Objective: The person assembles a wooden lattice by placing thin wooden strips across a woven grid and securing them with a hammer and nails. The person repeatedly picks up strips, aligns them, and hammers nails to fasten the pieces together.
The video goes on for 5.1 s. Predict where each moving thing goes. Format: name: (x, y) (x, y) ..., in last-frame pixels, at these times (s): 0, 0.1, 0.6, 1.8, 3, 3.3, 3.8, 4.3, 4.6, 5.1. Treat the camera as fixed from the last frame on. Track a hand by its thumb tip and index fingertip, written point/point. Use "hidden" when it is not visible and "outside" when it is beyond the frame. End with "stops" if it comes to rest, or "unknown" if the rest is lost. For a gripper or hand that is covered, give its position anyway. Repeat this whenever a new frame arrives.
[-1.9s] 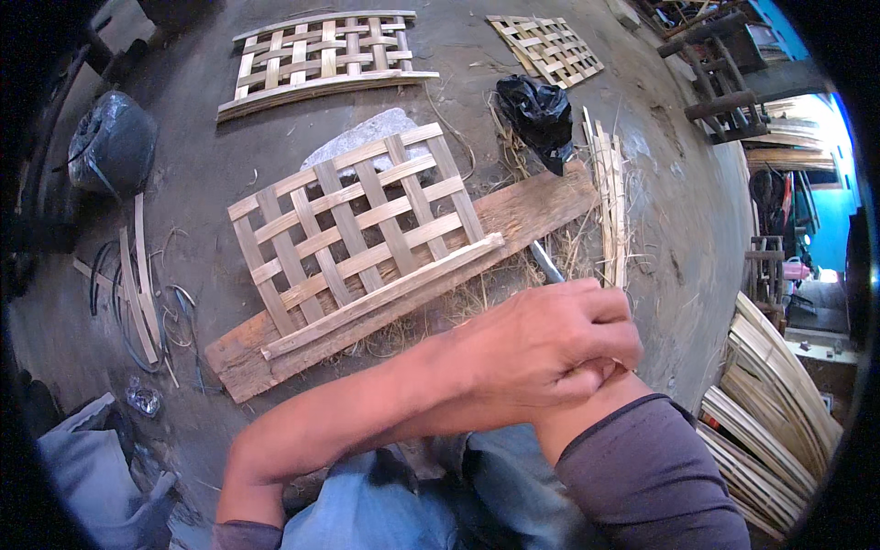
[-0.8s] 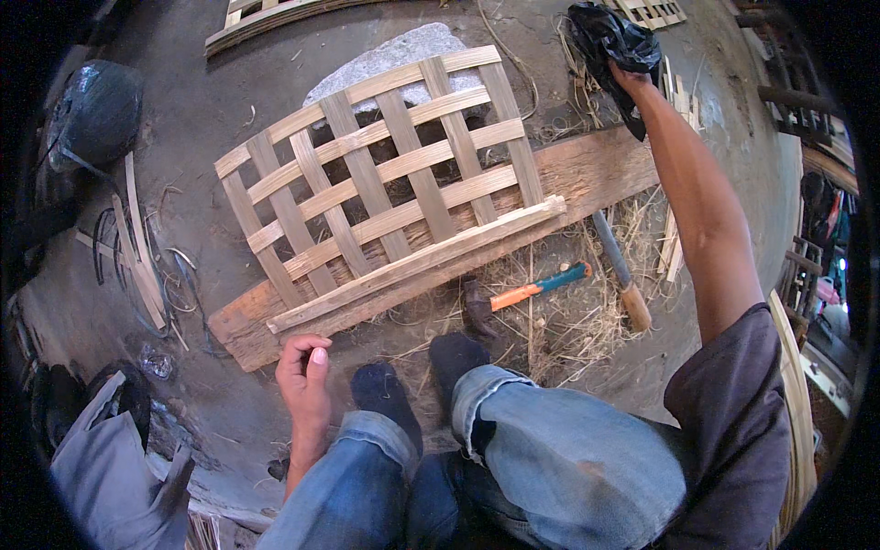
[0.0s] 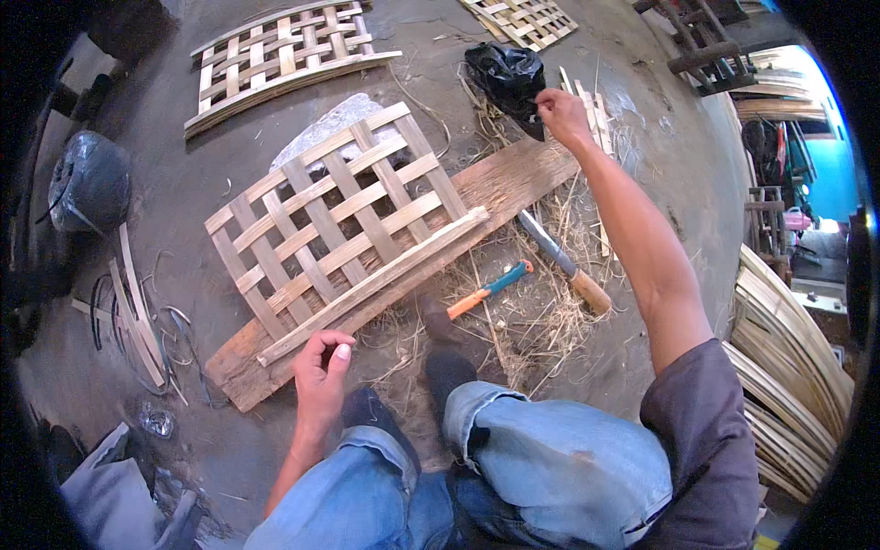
left hand: (343, 347)/(346, 344) (350, 341)/(353, 339) (347, 341)/(350, 339) (403, 300)/(405, 289) (452, 238)/(445, 227) unknown
right hand: (541, 107)/(536, 101) (525, 106)/(517, 101) (508, 93)/(509, 79) (495, 216)/(491, 208) (469, 223)/(468, 215) stops

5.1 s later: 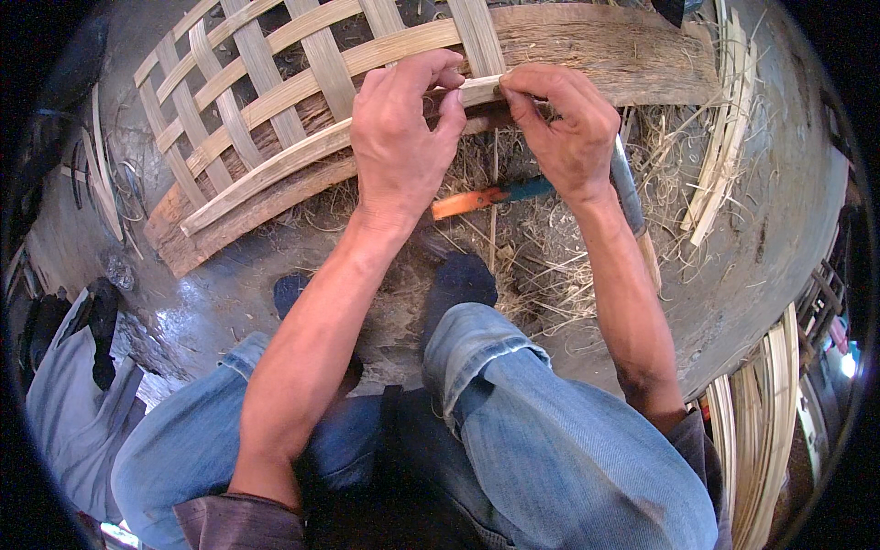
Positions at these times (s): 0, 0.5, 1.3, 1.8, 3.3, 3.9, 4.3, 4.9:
claw hammer with orange and teal handle: (469, 201) (469, 201) (469, 201) (463, 202) (584, 145) (589, 132) (608, 178) (596, 161)
left hand: (454, 95)/(455, 58) (468, 96)/(470, 60) (480, 94)/(491, 57) (490, 92)/(494, 55) (491, 100)/(486, 35) (468, 106)/(446, 86) (470, 107)/(447, 88) (459, 109)/(451, 86)
right hand: (508, 92)/(514, 82) (511, 97)/(512, 86) (510, 103)/(507, 89) (474, 216)/(468, 196) (560, 169)/(553, 156) (564, 163)/(559, 150) (559, 180)/(562, 157) (557, 180)/(556, 159)

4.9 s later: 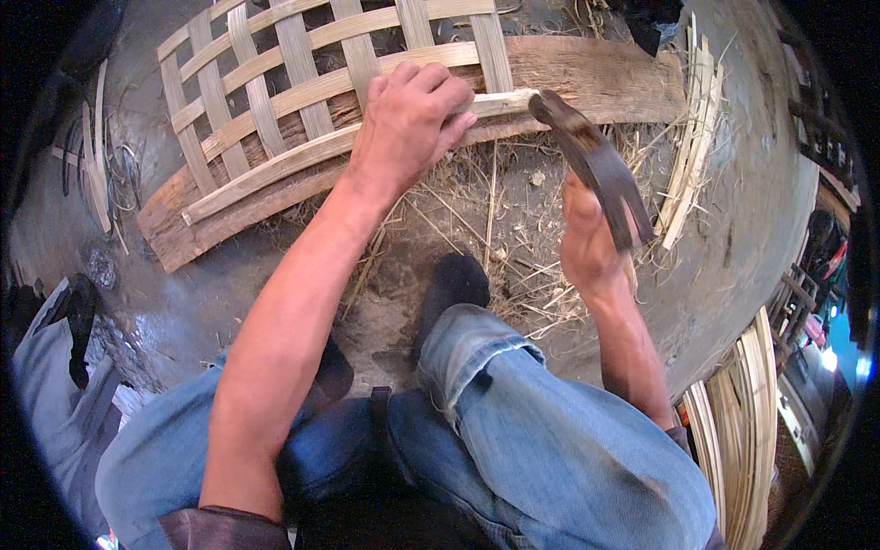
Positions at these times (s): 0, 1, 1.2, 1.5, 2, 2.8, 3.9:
claw hammer with orange and teal handle: (591, 165) (594, 178) (605, 171) (597, 164) (579, 136) (598, 127) (537, 235)
left hand: (472, 119)/(467, 98) (471, 115)/(464, 97) (469, 119)/(463, 101) (474, 118)/(468, 98) (471, 116)/(466, 99) (469, 121)/(465, 102) (142, 161)/(146, 144)
right hand: (556, 183)/(556, 165) (535, 172)/(535, 160) (546, 174)/(543, 157) (545, 173)/(542, 167) (541, 146)/(541, 142) (550, 137)/(550, 137) (550, 55)/(559, 57)

